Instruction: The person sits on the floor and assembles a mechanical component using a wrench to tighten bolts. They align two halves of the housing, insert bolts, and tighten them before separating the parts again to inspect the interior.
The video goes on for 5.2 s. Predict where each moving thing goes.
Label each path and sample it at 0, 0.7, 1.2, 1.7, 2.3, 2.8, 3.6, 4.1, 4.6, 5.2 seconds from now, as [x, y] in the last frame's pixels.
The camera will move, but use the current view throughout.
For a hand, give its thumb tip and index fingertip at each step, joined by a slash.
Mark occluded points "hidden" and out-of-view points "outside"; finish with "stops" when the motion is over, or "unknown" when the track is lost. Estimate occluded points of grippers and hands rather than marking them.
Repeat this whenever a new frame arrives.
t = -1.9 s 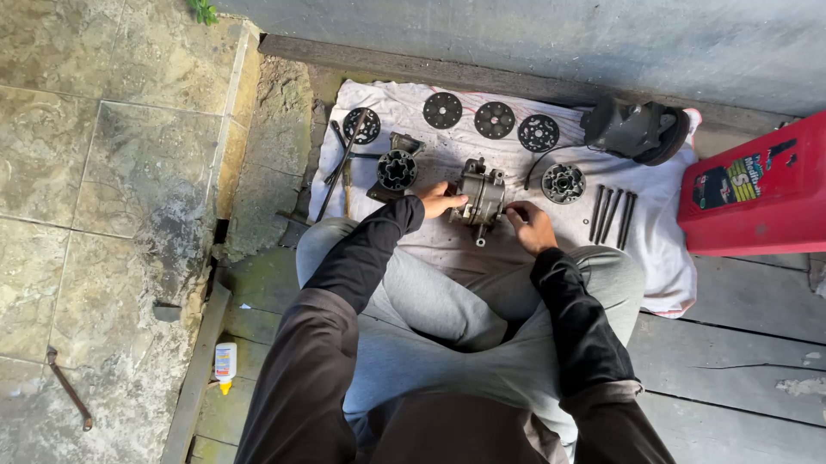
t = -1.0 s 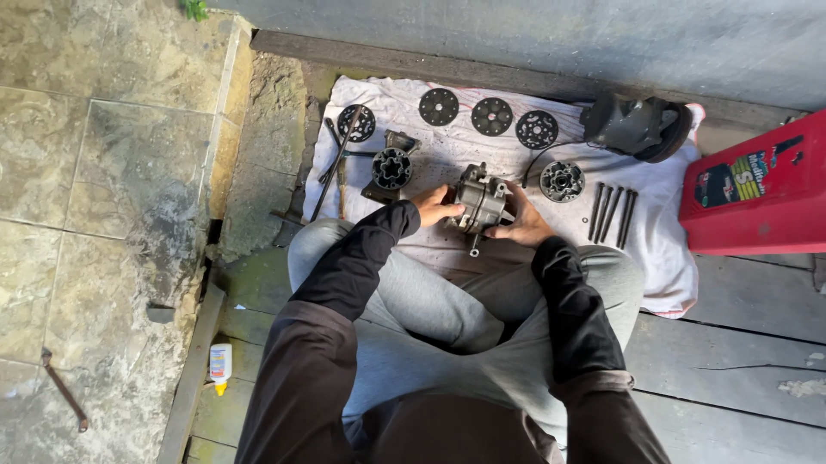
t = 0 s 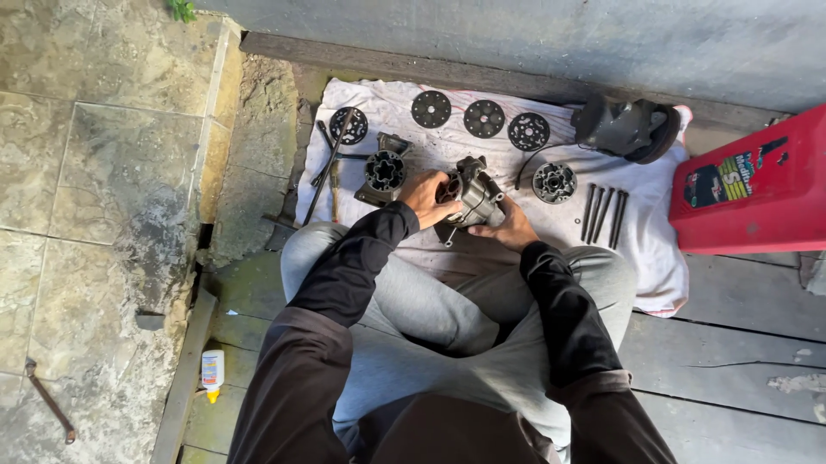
left hand: [464, 209]/[446, 187] [467, 212]/[448, 191] [466, 203]/[451, 193] [460, 203]/[454, 194] [454, 201]/[446, 198] [440, 207]/[433, 197] [456, 195]/[446, 192] [459, 205]/[447, 193] [450, 184]/[442, 182] [395, 143]/[395, 138]
right hand: [469, 234]/[484, 196] [462, 235]/[483, 191] [475, 227]/[496, 184] [484, 224]/[505, 183] [472, 227]/[500, 182] [461, 228]/[495, 196] [486, 202]/[505, 185] [490, 212]/[504, 182] [492, 213]/[503, 185] [500, 207]/[506, 183]

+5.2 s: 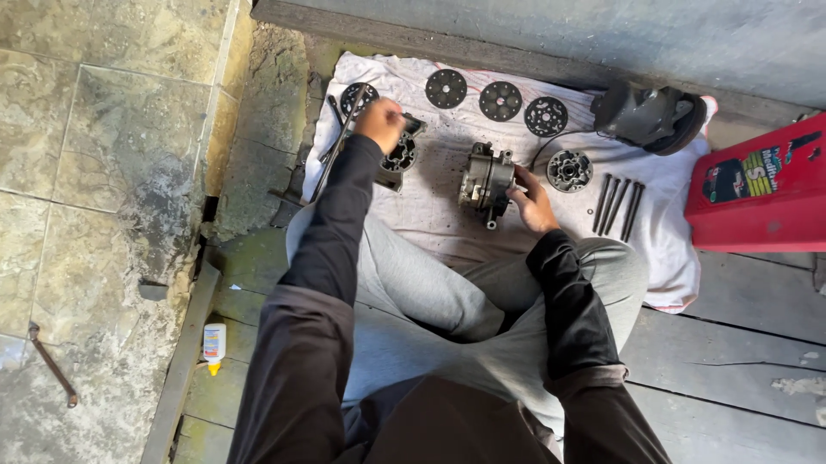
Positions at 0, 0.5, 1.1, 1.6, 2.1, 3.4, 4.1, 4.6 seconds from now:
Y-shaped socket wrench: [343, 128] [338, 129] [339, 129] [339, 124] [337, 127] [316, 116] [325, 79] [378, 105]
long thin metal rod tool: [338, 144] [338, 144] [338, 144] [337, 108] [350, 133] [337, 144] stops
left hand: [401, 119]/[401, 115] [328, 144]/[329, 139] [339, 146]/[340, 141] [322, 176]/[323, 171] [340, 134]/[340, 132] [308, 124]/[303, 122] [312, 97]/[311, 90] [373, 102]/[370, 115]

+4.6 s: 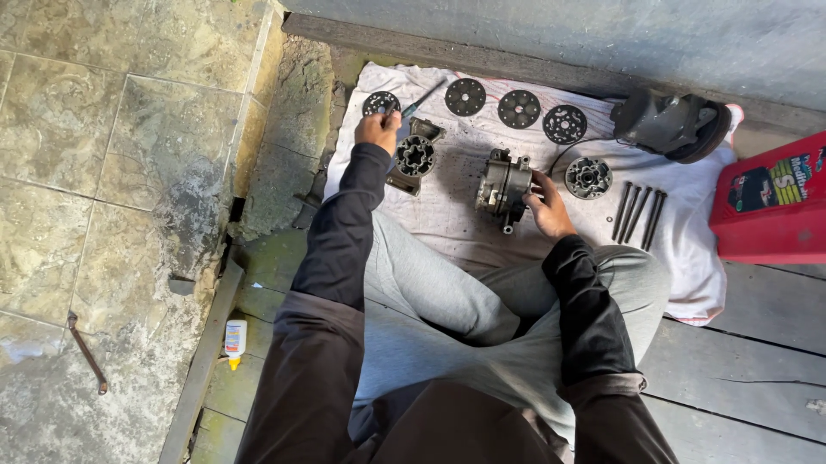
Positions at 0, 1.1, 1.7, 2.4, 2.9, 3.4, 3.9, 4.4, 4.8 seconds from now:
Y-shaped socket wrench: [404, 117] [433, 100] [422, 115] [440, 145] [438, 145] [437, 149] [439, 149] [439, 154] [445, 153]
left hand: [400, 115]/[396, 128] [426, 116]/[434, 100] [425, 113]/[433, 105] [450, 151]/[456, 151] [447, 152]/[454, 151] [449, 158]/[454, 155] [438, 146]/[431, 138] [438, 148]/[427, 134] [431, 157]/[453, 144]
right hand: [522, 197]/[531, 170] [520, 197]/[528, 171] [521, 198]/[529, 171] [520, 200]/[529, 174] [520, 199]/[530, 174] [520, 198]/[529, 173] [512, 212]/[532, 173] [509, 214]/[526, 173] [517, 219]/[535, 175]

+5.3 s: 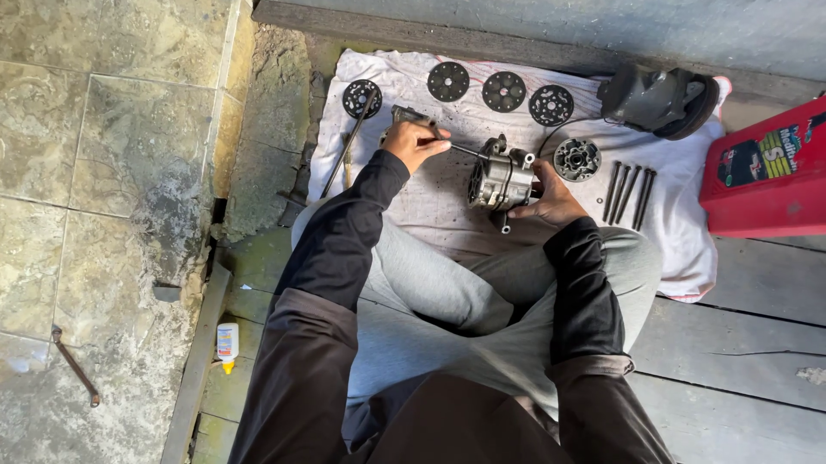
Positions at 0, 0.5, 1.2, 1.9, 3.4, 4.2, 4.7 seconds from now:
left hand: [450, 147]/[449, 138] [443, 140]/[417, 113] [439, 143]/[434, 154] [434, 162]/[439, 141] [439, 146]/[425, 133] [437, 144]/[415, 123] [427, 159]/[439, 135]

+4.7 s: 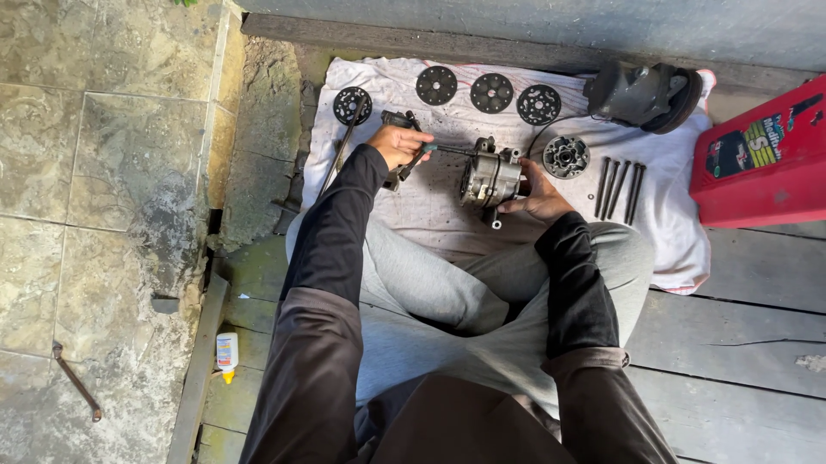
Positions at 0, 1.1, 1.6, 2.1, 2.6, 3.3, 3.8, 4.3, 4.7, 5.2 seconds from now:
Y-shaped socket wrench: [425, 147] [424, 150] [427, 139] [415, 139] [439, 140] [442, 145] [433, 136] stops
left hand: [421, 161]/[431, 137] [415, 158]/[433, 133] [427, 147]/[423, 147] [424, 144]/[418, 153] [441, 151]/[432, 149] [439, 157]/[439, 154] [468, 158]/[469, 155] [470, 153]/[465, 156] [470, 156]/[470, 154] [465, 154]/[461, 156]

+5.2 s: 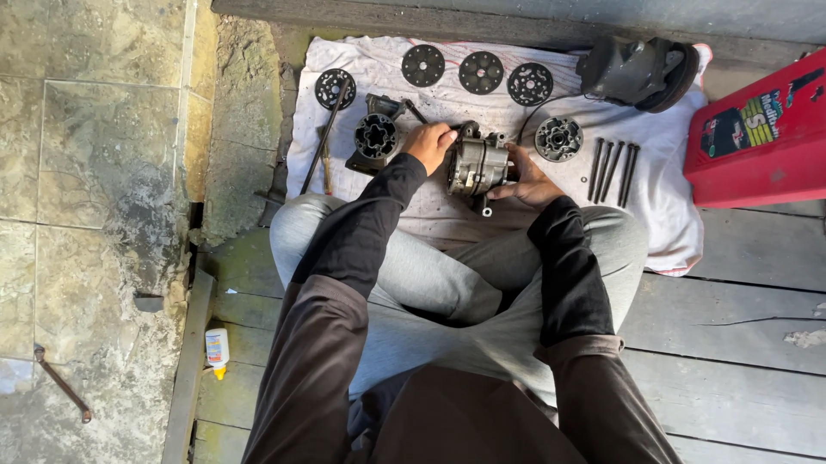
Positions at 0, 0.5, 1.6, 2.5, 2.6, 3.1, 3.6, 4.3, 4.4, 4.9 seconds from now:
Y-shaped socket wrench: [421, 119] [430, 132] [423, 115] [444, 150] [442, 147] [437, 140] [437, 128] [433, 110] stops
left hand: [453, 135]/[449, 138] [428, 144]/[425, 144] [427, 117]/[425, 121] [448, 143]/[445, 148] [444, 140]/[442, 145] [444, 133]/[443, 139] [445, 126]/[451, 119] [430, 109]/[444, 105] stops

